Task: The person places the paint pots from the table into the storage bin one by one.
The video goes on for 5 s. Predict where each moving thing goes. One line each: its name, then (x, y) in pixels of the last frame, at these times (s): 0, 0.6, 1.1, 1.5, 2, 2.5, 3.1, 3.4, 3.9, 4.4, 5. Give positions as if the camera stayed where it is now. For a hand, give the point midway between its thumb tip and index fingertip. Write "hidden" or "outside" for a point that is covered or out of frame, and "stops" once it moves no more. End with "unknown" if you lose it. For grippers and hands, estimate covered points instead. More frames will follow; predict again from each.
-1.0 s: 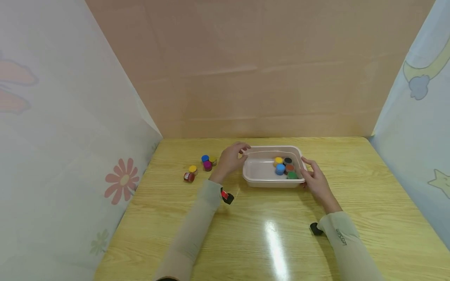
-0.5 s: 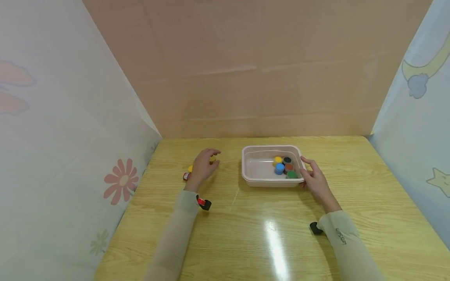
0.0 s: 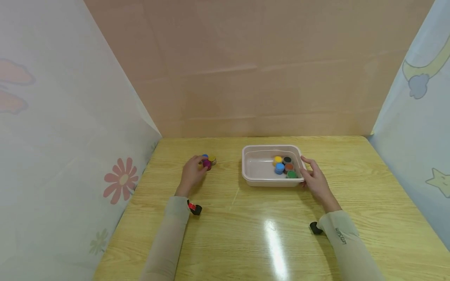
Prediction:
purple paint pot: (207, 165) (208, 165) (208, 165) (210, 168) (211, 168) (211, 169) (210, 169) (210, 169) (211, 168) (212, 168) (220, 163)
left hand: (210, 164) (212, 167) (211, 168) (215, 171) (217, 169) (218, 171) (217, 172) (217, 172) (217, 172) (219, 170) (229, 163)

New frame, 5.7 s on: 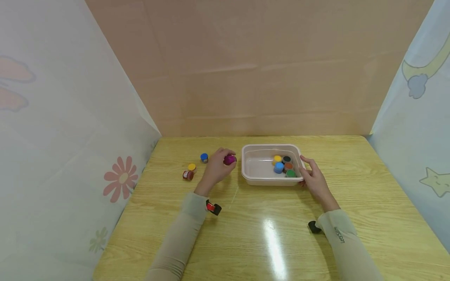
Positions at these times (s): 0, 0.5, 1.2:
purple paint pot: (229, 160) (235, 161) (244, 158)
left hand: (239, 159) (244, 160) (253, 159)

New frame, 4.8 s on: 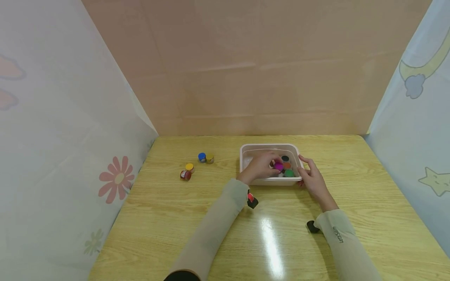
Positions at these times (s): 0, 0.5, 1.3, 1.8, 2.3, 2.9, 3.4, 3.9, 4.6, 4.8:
left hand: (287, 169) (288, 171) (288, 174) (288, 175) (287, 175) (287, 175) (288, 173) (277, 160) (242, 152) (228, 153)

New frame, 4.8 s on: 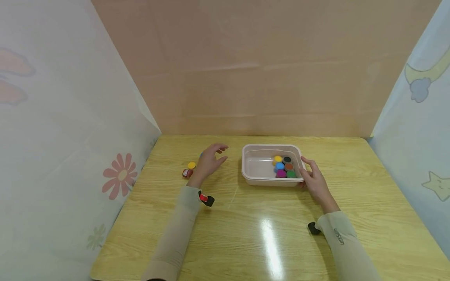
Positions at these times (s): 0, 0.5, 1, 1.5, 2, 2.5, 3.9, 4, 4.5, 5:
dark red paint pot: (187, 173) (187, 173) (187, 173) (188, 175) (190, 178) (192, 178) (209, 169) (210, 169) (216, 168) (222, 167)
left hand: (230, 153) (199, 164) (192, 174) (193, 177) (195, 180) (197, 181) (215, 171) (215, 171) (220, 171) (228, 169)

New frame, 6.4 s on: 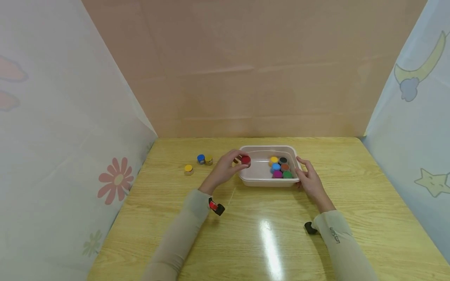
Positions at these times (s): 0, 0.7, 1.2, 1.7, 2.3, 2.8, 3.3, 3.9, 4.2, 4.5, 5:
dark red paint pot: (245, 161) (253, 160) (258, 158) (264, 157) (266, 157) stops
left hand: (252, 162) (260, 160) (266, 160) (271, 159) stops

